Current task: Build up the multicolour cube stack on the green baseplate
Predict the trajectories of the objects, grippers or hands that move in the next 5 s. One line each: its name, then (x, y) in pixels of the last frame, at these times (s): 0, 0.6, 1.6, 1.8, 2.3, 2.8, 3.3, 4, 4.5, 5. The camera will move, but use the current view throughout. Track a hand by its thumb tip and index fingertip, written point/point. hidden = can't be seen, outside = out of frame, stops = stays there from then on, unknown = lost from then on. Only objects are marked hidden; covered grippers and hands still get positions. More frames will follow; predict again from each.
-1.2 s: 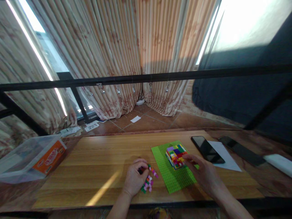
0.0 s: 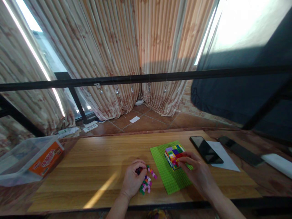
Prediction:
small red cube: (178, 160) (178, 160) (181, 156) (185, 155) (178, 159) (178, 160) hidden hidden hidden hidden
left hand: (146, 170)/(148, 171) (146, 169)/(148, 171) (143, 165)/(146, 169) (142, 165)/(146, 169) (143, 165)/(146, 169) (143, 165)/(146, 169) (140, 163)/(146, 168) (131, 160)/(136, 155) (133, 159)/(136, 155) (134, 159)/(137, 155)
right hand: (180, 162)/(177, 162) (181, 160)/(178, 161) (183, 158)/(181, 158) (186, 155)/(185, 154) (179, 157)/(184, 155) (180, 157)/(183, 155) (171, 166)/(167, 166) (156, 176)/(153, 179) (164, 174)/(157, 176) (162, 180)/(156, 185)

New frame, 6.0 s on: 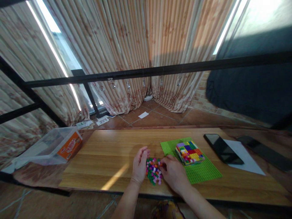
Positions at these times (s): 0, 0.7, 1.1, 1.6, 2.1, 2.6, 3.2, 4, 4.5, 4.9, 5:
small pink cube: (161, 165) (198, 152) (206, 153) (199, 155) (198, 155) (200, 155) (199, 155) hidden hidden hidden hidden
right hand: (162, 165)/(161, 166) (202, 155)/(196, 152) (207, 155)/(203, 156) (200, 154)/(199, 157) (198, 153)/(197, 157) (201, 154)/(199, 158) (200, 154)/(199, 158) (210, 147)/(209, 151) (164, 169)/(160, 174) (160, 167)/(157, 170) (163, 165)/(159, 168)

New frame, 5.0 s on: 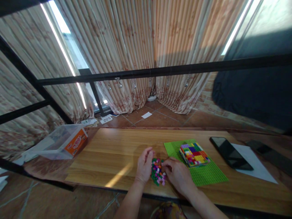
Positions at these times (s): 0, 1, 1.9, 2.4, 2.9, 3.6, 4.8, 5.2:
small orange cube: (162, 165) (189, 156) (205, 156) (206, 156) (207, 155) hidden hidden hidden
right hand: (167, 166)/(163, 169) (189, 158)/(189, 157) (206, 156)/(205, 158) (208, 156)/(204, 157) (208, 155)/(206, 155) (213, 149)/(213, 150) (163, 173)/(160, 176) (169, 167)/(166, 171)

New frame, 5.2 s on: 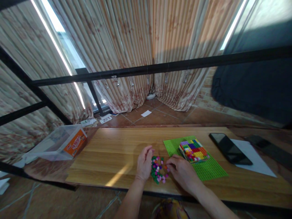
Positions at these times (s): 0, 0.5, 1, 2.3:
small orange cube: (167, 166) (162, 162) (212, 149) (208, 150)
right hand: (169, 165)/(166, 169) (165, 163)/(162, 166) (213, 150)/(209, 150) (208, 147)/(204, 152)

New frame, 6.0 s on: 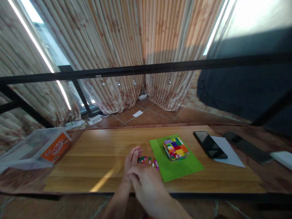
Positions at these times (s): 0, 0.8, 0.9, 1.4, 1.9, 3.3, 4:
right hand: (130, 177)/(124, 182) (150, 168)/(146, 168) (149, 167)/(146, 168) (156, 167)/(150, 165) (146, 174)/(142, 174) (150, 170)/(146, 169) (149, 167)/(146, 166)

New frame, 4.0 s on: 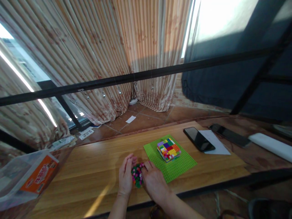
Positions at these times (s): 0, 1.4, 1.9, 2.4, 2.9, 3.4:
small toy cube: (142, 169) (168, 152) (165, 154) (166, 153) (170, 148) (169, 148)
right hand: (145, 174)/(142, 174) (170, 151)/(169, 153) (166, 155)/(167, 154) (166, 153)/(165, 154) (171, 149)/(169, 149) (170, 147)/(168, 150)

